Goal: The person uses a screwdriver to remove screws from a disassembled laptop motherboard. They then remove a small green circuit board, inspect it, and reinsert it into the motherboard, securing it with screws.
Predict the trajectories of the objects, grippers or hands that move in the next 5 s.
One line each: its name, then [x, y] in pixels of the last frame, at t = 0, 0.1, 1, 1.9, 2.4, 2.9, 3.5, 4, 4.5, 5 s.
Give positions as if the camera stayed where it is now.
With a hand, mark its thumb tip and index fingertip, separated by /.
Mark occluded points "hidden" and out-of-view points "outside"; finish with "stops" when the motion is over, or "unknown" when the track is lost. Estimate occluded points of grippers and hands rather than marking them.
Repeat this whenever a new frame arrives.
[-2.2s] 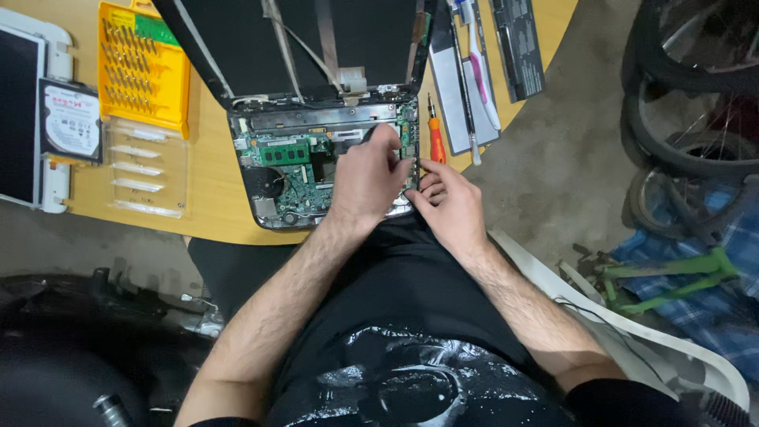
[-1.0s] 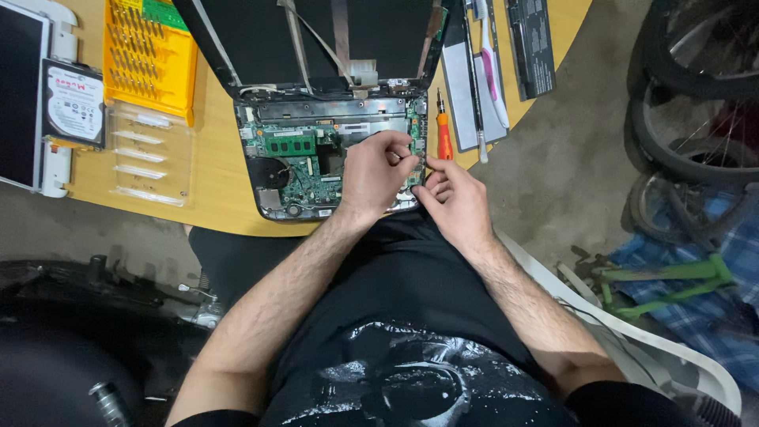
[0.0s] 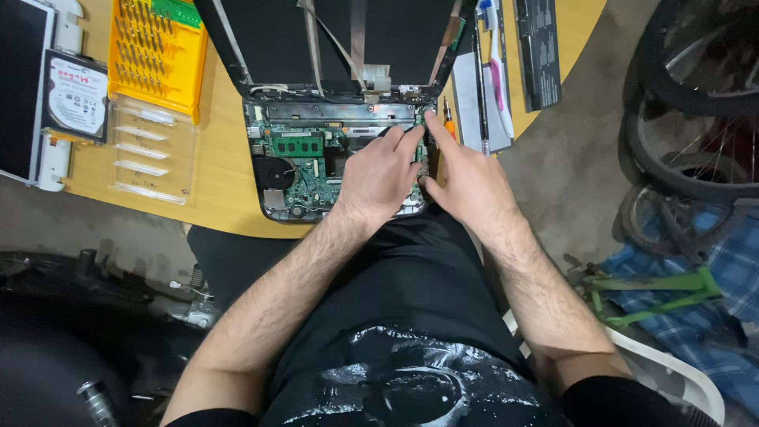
left hand: [418, 164]/[419, 127] [418, 164]/[417, 127] [416, 169]/[420, 127] [415, 168]/[421, 127] [415, 164]/[416, 139] [415, 173]/[412, 145] stops
right hand: [428, 185]/[427, 115] [429, 185]/[427, 115] [430, 181]/[427, 117] [428, 182]/[428, 122] [430, 149]/[432, 108] [419, 109]/[425, 110] [426, 125]/[426, 127] [431, 116]/[425, 113] [423, 120]/[420, 120] [416, 140]/[415, 137]

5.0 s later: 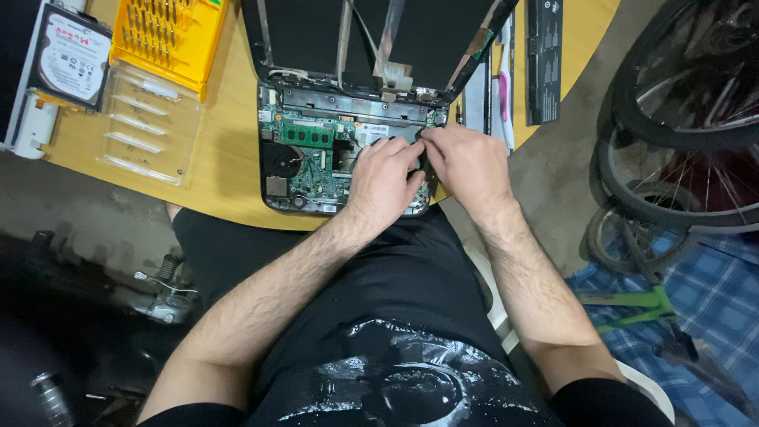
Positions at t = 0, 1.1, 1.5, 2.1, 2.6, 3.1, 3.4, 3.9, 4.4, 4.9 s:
left hand: [419, 172]/[423, 149] [418, 171]/[424, 132] [419, 170]/[424, 135] [418, 171]/[429, 126] [420, 172]/[427, 134] [419, 181]/[431, 134] [421, 174]/[431, 135] [411, 168]/[429, 136] [400, 177]/[432, 129] [399, 177]/[433, 128]
right hand: [426, 141]/[425, 139] [433, 165]/[431, 137] [433, 168]/[433, 141] [434, 173]/[432, 141] [432, 172]/[434, 142] [443, 192]/[447, 188] [432, 190]/[438, 173] [429, 178]/[439, 176] stops

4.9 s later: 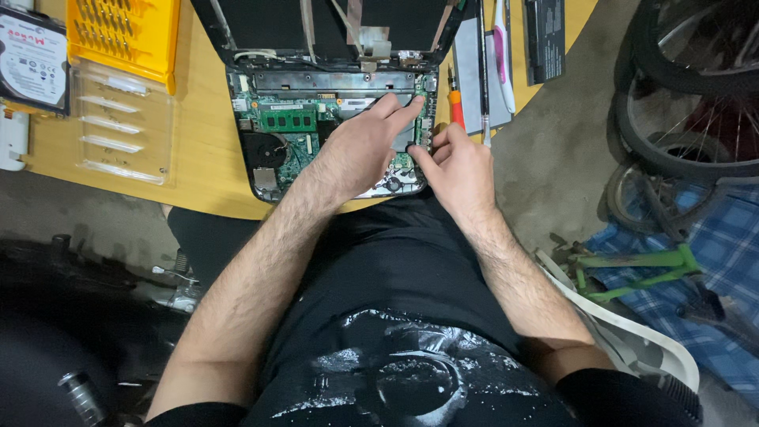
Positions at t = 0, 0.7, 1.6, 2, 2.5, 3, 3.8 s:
left hand: [390, 155]/[421, 98] [391, 161]/[384, 157] [384, 169]/[376, 168] [392, 168]/[378, 175] [389, 162]/[389, 153] [391, 163]/[384, 160] [391, 188]/[390, 168]
right hand: [417, 151]/[435, 146] [414, 151]/[437, 143] [413, 162]/[408, 153] stops

